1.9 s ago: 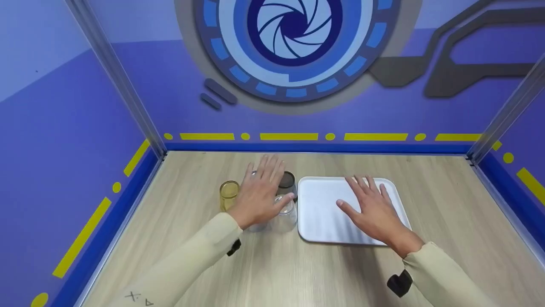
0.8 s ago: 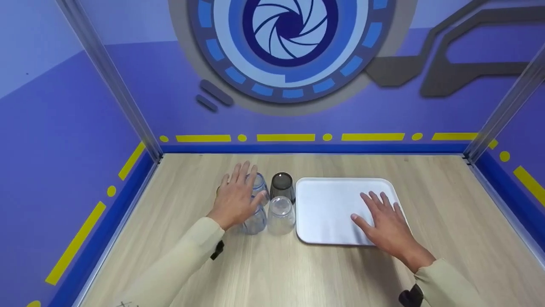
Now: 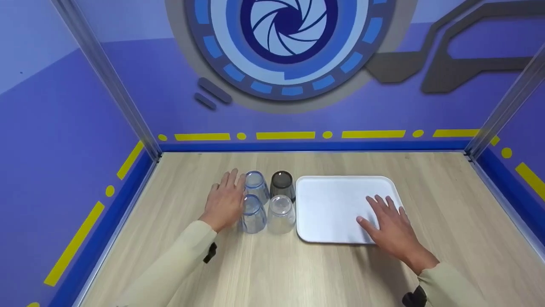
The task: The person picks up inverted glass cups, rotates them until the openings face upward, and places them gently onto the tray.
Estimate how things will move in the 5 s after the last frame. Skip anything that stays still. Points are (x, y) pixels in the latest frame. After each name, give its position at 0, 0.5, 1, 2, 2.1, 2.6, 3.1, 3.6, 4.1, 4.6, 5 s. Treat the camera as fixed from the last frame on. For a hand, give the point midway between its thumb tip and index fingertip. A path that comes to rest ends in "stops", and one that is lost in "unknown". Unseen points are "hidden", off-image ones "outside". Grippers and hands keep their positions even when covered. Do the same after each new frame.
left hand: (249, 187) (244, 190) (241, 194) (239, 194) (239, 194) (241, 194) (240, 195) (241, 195) (240, 194) (239, 193) (237, 191)

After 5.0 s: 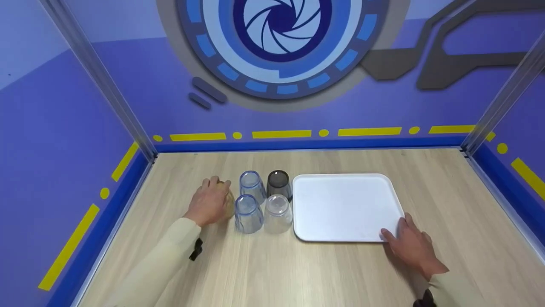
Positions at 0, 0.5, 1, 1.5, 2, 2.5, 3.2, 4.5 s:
yellow glass cup: (227, 199) (225, 197) (225, 196) (226, 192) (226, 189) (226, 187) (230, 185) (245, 185)
left hand: (233, 191) (230, 189) (229, 187) (231, 184) (230, 182) (229, 181) (234, 178) (247, 177)
right hand: (394, 227) (396, 224) (395, 223) (392, 219) (386, 218) (379, 217) (374, 214) (367, 212)

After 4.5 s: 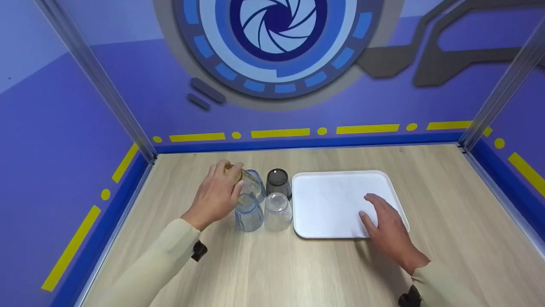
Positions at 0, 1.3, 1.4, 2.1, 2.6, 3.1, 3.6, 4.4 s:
yellow glass cup: (244, 183) (266, 189) (269, 190) (275, 193) (282, 196) (290, 198) (297, 201) (306, 206)
left hand: (246, 176) (264, 178) (266, 178) (273, 179) (279, 181) (288, 183) (294, 185) (301, 189)
right hand: (365, 208) (358, 209) (358, 209) (351, 208) (348, 208) (346, 208) (343, 209) (337, 209)

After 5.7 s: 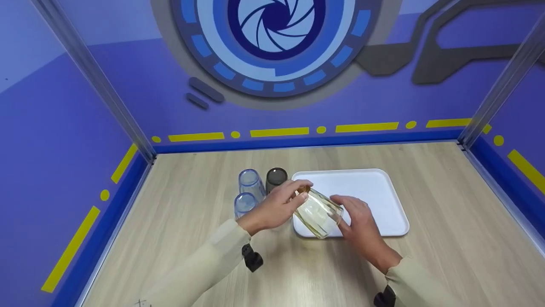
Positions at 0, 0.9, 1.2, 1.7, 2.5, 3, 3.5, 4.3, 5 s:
left hand: (314, 192) (313, 191) (315, 190) (321, 197) (328, 215) (329, 217) (331, 219) (338, 223) (335, 219)
right hand: (334, 208) (337, 209) (339, 209) (341, 210) (341, 210) (341, 212) stops

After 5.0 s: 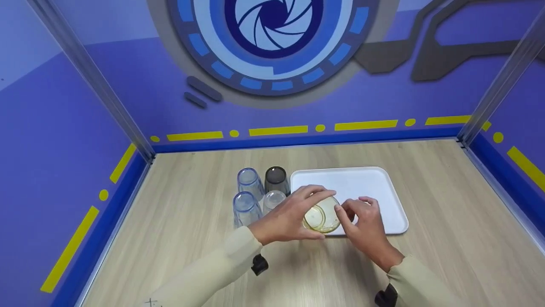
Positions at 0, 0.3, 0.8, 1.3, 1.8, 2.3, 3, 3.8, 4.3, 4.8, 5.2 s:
yellow glass cup: (322, 213) (320, 211) (317, 209) (315, 208) (315, 210) (317, 211) (316, 213) (316, 215) (312, 214) stops
left hand: (333, 218) (332, 215) (328, 210) (325, 208) (325, 210) (327, 213) (325, 215) (325, 214) (321, 213) (306, 210) (294, 208)
right hand: (341, 214) (341, 210) (344, 208) (345, 209) (344, 211) (341, 215) (334, 218) (332, 217) stops

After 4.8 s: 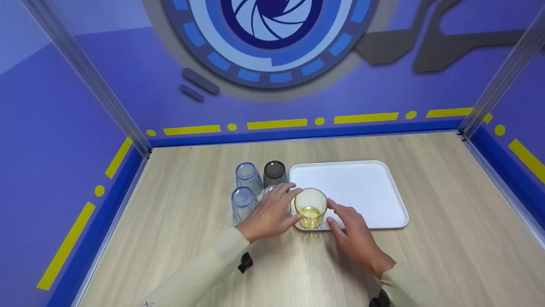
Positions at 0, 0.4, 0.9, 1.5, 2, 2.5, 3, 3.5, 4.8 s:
clear colorless glass cup: (271, 194) (271, 194) (280, 206) (280, 206) (281, 206) (280, 208) stops
left hand: (306, 205) (294, 203) (289, 203) (287, 202) (289, 203) (287, 201) (286, 201) (283, 201) (281, 196)

